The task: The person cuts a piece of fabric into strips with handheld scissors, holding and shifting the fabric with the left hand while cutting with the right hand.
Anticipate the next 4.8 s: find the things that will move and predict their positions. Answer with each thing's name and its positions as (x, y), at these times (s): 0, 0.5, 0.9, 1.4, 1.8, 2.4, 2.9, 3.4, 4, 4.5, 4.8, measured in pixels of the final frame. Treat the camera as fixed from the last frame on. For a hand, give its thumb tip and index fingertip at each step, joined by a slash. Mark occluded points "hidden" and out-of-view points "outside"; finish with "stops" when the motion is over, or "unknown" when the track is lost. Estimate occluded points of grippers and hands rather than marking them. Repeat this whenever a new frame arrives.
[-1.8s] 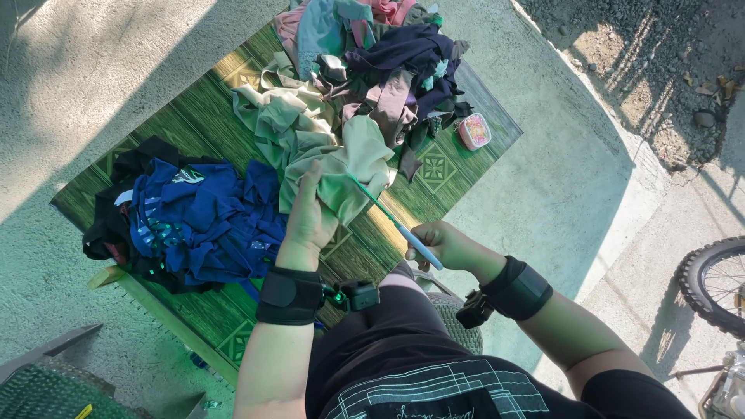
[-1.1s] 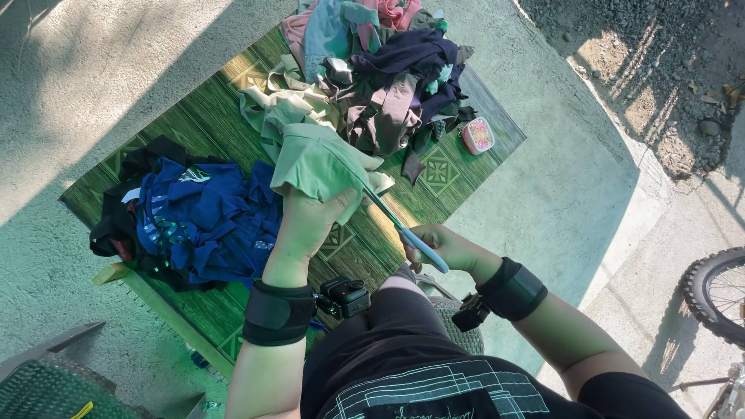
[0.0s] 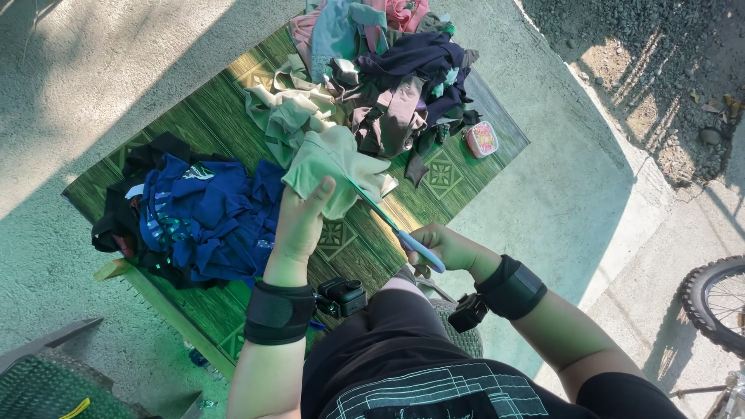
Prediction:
blue-handled scissors: (397, 230) (393, 220) (392, 220) (396, 227) (393, 218) (390, 225) (388, 216) (387, 220) (386, 218) stops
left hand: (342, 188)/(333, 151) (363, 194)/(352, 166) (365, 197)/(358, 171) (323, 176)/(326, 146) (358, 192)/(346, 145) (338, 176)/(335, 153) (365, 194)/(349, 151) (363, 199)/(352, 167) (363, 198)/(350, 165) (351, 185)/(343, 161) (356, 189)/(351, 171)
right hand: (406, 258)/(414, 260) (409, 249)/(404, 253) (404, 250)/(405, 253) (406, 256)/(407, 257) (409, 246)/(400, 247) (399, 253)/(403, 256) (401, 242)/(397, 247) (399, 247)/(402, 250) (392, 249)/(402, 251) (399, 242)/(398, 245) (393, 242)/(397, 246)

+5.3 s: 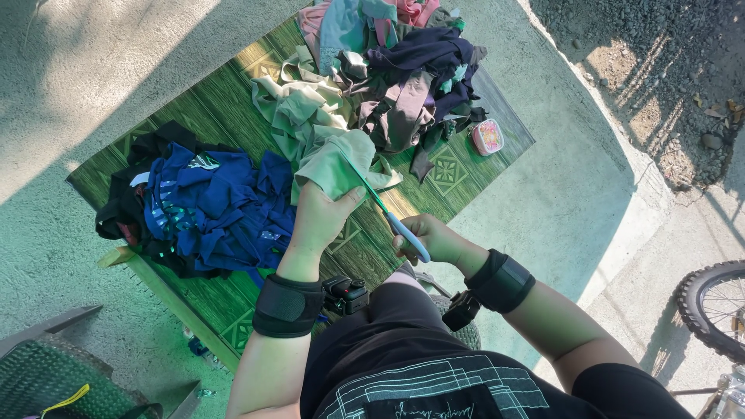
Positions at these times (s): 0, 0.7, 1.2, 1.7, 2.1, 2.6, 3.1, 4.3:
left hand: (363, 191)/(357, 172) (358, 177)/(346, 156) (361, 179)/(350, 155) (338, 169)/(330, 138) (351, 177)/(341, 145) (355, 181)/(337, 135) (343, 171)/(334, 142) (332, 169)/(327, 142)

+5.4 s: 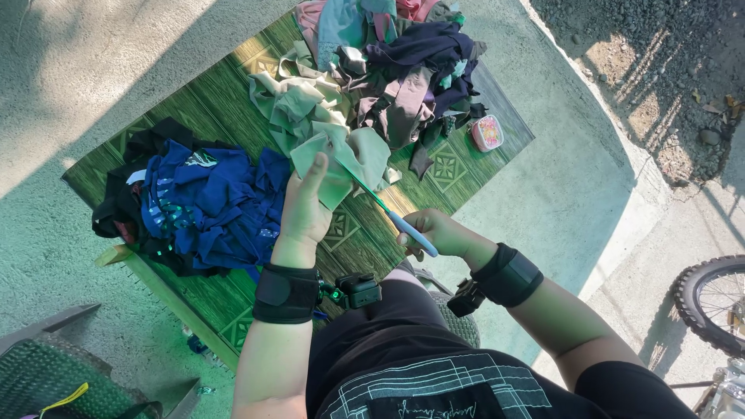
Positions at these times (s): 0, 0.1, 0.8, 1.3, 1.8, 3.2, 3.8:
blue-handled scissors: (389, 213) (392, 216) (390, 211) (392, 216) (388, 212) (379, 164) (281, 185)
pale green fabric piece: (340, 161) (339, 159) (340, 159) (342, 163) (337, 163) (320, 190) (264, 222)
left hand: (325, 161)/(329, 141) (334, 162)/(331, 142) (353, 175)/(340, 148) (318, 157)/(324, 139) (335, 169)/(311, 129) (316, 181)/(310, 150) (225, 209)/(227, 174)
right hand: (399, 241)/(403, 246) (400, 243)/(405, 248) (397, 237)/(403, 243) (403, 247)/(404, 248) (397, 238)/(402, 242) (362, 219)/(356, 190) (300, 229)/(298, 211)

